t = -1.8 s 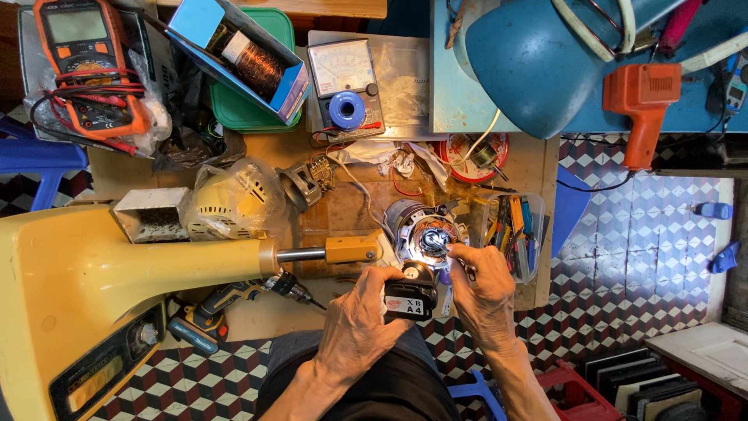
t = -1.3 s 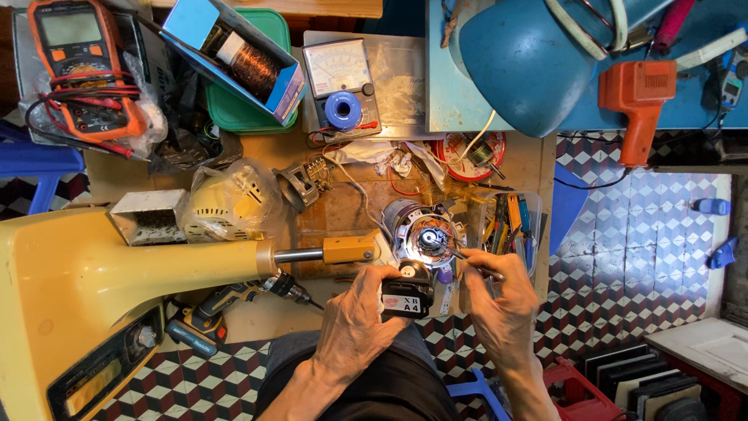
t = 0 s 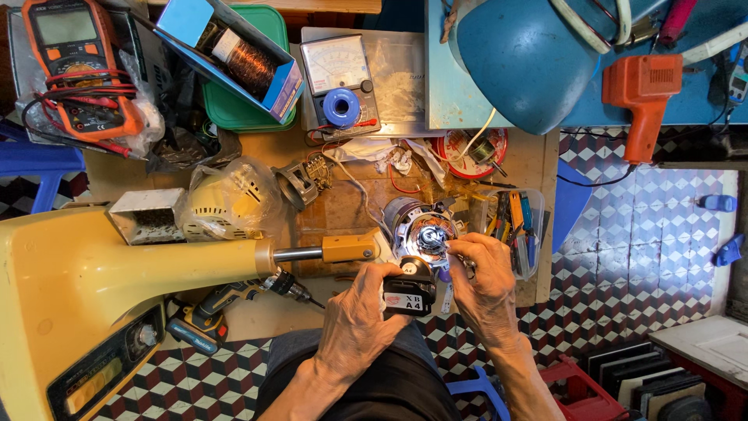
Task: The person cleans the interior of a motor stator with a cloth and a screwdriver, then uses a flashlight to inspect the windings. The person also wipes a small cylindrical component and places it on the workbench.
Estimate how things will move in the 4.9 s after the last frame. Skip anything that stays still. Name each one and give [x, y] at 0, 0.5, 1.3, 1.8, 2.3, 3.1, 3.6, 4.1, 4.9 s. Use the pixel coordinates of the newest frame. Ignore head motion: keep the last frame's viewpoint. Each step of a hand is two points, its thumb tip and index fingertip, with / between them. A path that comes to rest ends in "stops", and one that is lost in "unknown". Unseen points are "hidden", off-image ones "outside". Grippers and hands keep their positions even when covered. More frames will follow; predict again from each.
black headlamp flashlight with white label: [409, 291] [407, 290] [395, 290] [390, 285] [389, 293] [401, 292] [397, 289] [406, 283] [408, 286]
long metal tweezers: [459, 256] [512, 256] [583, 211] [592, 269] [540, 316] [544, 328] [502, 283] [464, 268] [447, 255]
left hand: [411, 312]/[394, 271] [407, 311]/[392, 272] [394, 311]/[380, 265] [391, 304]/[377, 263] [401, 314]/[377, 273] [410, 312]/[389, 271] [400, 310]/[383, 271] [402, 306]/[390, 264] [405, 307]/[395, 265]
right hand: [451, 259]/[452, 247] [517, 269]/[526, 262] [590, 227]/[585, 220] [616, 281]/[603, 276] [586, 332]/[565, 325] [576, 381]/[545, 312] [509, 289]/[508, 271] [456, 273]/[461, 261] [450, 272]/[447, 262]

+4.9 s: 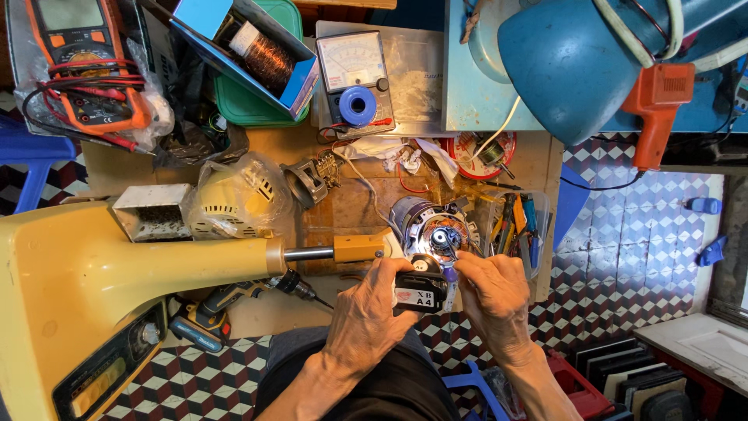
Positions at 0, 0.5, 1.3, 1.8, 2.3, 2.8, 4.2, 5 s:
long metal tweezers: [457, 256] [449, 258] [458, 259] [474, 255] [467, 262] [462, 262] [468, 271] [465, 269]
right hand: [459, 273]/[458, 264] [448, 285]/[445, 264] [458, 270]/[460, 261] [464, 258]/[466, 245] [455, 265]/[459, 249] [452, 263]/[454, 250] stops

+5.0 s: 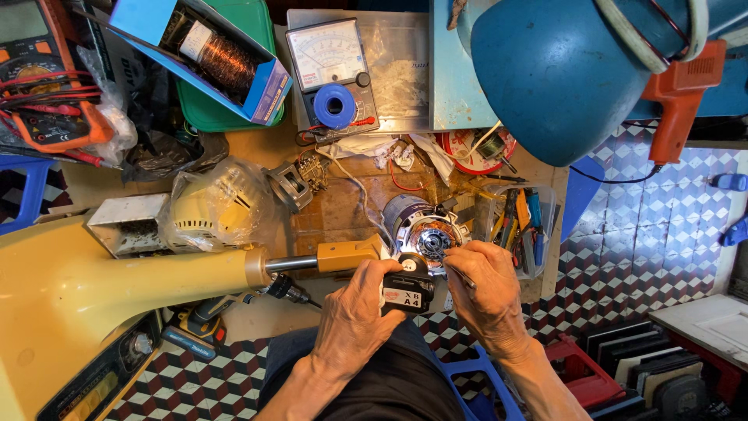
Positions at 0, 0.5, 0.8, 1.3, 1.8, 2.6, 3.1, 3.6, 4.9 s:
black headlamp flashlight with white label: [407, 287] [394, 279] [372, 267] [355, 253] [379, 193] [428, 99] [473, 65] [455, 77] [455, 77]
long metal tweezers: [459, 272] [457, 270] [459, 256] [475, 254] [564, 305] [603, 249] [574, 244] [486, 218] hidden
crumpled white cloth: hidden hidden [345, 277] [333, 300] [347, 234] hidden hidden [437, 216] [446, 246]
cylindrical motor rotor with steel shaft: [490, 145] [490, 145] [490, 145] [490, 145] [490, 145] [490, 145] [490, 145] [490, 145] [528, 243]
left hand: [400, 310]/[394, 268] [389, 299]/[379, 258] [391, 284]/[360, 250] [357, 258]/[353, 249] [382, 199]/[362, 188] [457, 79]/[414, 49] [460, 59]/[430, 47] [435, 199]/[441, 149] [441, 230]/[433, 220]
right hand: [446, 267]/[449, 258] [447, 263]/[449, 252] [448, 250]/[452, 241] [464, 252]/[479, 245] [559, 303]/[575, 298] [606, 252]/[617, 246] [580, 249]/[574, 235] [491, 249]/[477, 220] [508, 242]/[514, 222]

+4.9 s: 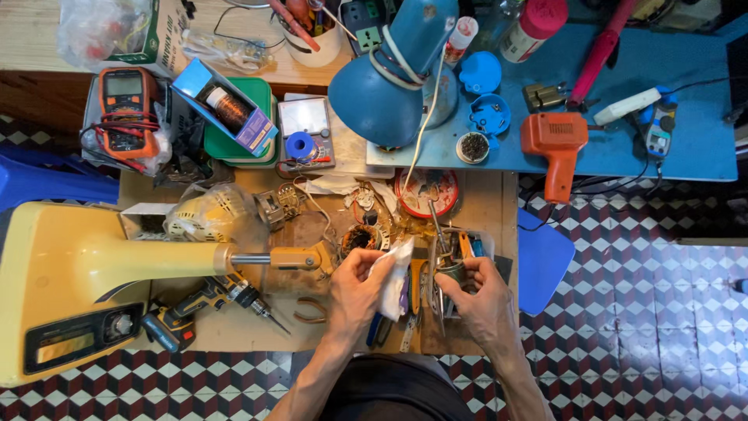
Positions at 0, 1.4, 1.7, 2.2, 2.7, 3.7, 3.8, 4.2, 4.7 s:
crumpled white cloth: [394, 278] [339, 246] [358, 230] [371, 227] [368, 225] [367, 221] [361, 215] [332, 240] [336, 249]
cylindrical motor rotor with steel shaft: [450, 271] [363, 241] [388, 221] [402, 208] [401, 207] [397, 208] [398, 208] [398, 206] [391, 212]
left hand: [388, 262]/[386, 257] [345, 232]/[351, 215] [362, 217]/[367, 199] [372, 207]/[373, 190] [368, 207]/[368, 187] [358, 204]/[361, 183] [349, 200]/[354, 183] [344, 200]/[358, 210] [364, 214]/[370, 215]
right hand: [442, 276]/[457, 266] [365, 262]/[385, 229] [383, 246]/[401, 223] [395, 232]/[408, 213] [397, 225]/[401, 212] [394, 231]/[403, 213] [395, 231]/[404, 213] [392, 234]/[408, 209] [387, 246]/[406, 207]

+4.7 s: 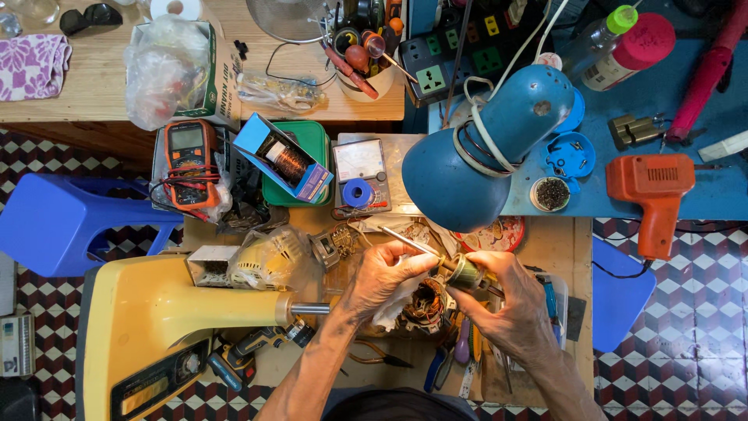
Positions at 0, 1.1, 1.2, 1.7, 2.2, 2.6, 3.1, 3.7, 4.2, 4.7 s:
crumpled white cloth: [396, 299] [395, 290] [400, 291] [398, 292] [397, 292] [396, 291] [402, 288] [412, 296] [424, 264] [410, 282]
cylindrical motor rotor with steel shaft: [464, 275] [468, 274] [467, 274] [469, 271] [469, 270] [468, 270] [468, 268] [466, 279] [457, 271] [439, 282]
left hand: [426, 262]/[432, 260] [416, 250]/[422, 257] [417, 250]/[418, 268] [422, 248]/[423, 265] [422, 248]/[427, 261] [421, 248]/[428, 255] [419, 245]/[420, 266] [431, 247]/[445, 259] [414, 254]/[425, 225] [396, 265]/[413, 237]
right hand: [452, 295]/[474, 255] [455, 296]/[479, 257] [453, 296]/[479, 257] [456, 292]/[479, 253] [457, 292]/[479, 254] [455, 292]/[477, 253] [459, 286]/[473, 256] [493, 265]/[456, 273] [471, 276]/[462, 262] [426, 301]/[460, 268]

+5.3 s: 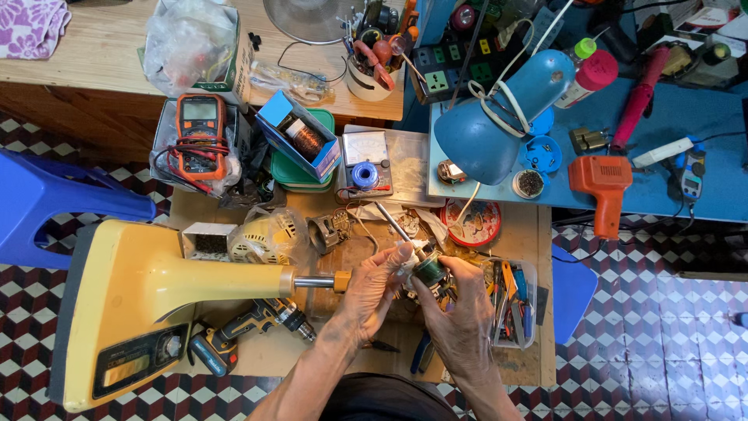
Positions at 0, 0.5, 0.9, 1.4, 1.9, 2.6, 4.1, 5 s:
crumpled white cloth: [406, 267] [404, 295] [401, 297] [395, 301] [377, 283] [391, 293] [399, 272] [404, 273]
cylindrical motor rotor with steel shaft: [428, 270] [423, 279] [422, 282] [417, 287] [417, 293] [442, 274] [462, 235] [440, 247]
left hand: [403, 251]/[410, 253] [397, 260]/[419, 258] [400, 263]/[418, 261] [391, 269]/[417, 260] [362, 277]/[373, 259] [408, 249]/[417, 240] [415, 230]/[419, 223] [408, 216]/[425, 228]
right hand: [412, 285]/[443, 258] [430, 289]/[421, 281] [423, 292]/[419, 282] [424, 299]/[418, 289] [432, 294]/[415, 292] [434, 291]/[451, 268] [453, 255]/[468, 226] [434, 265]/[451, 241]

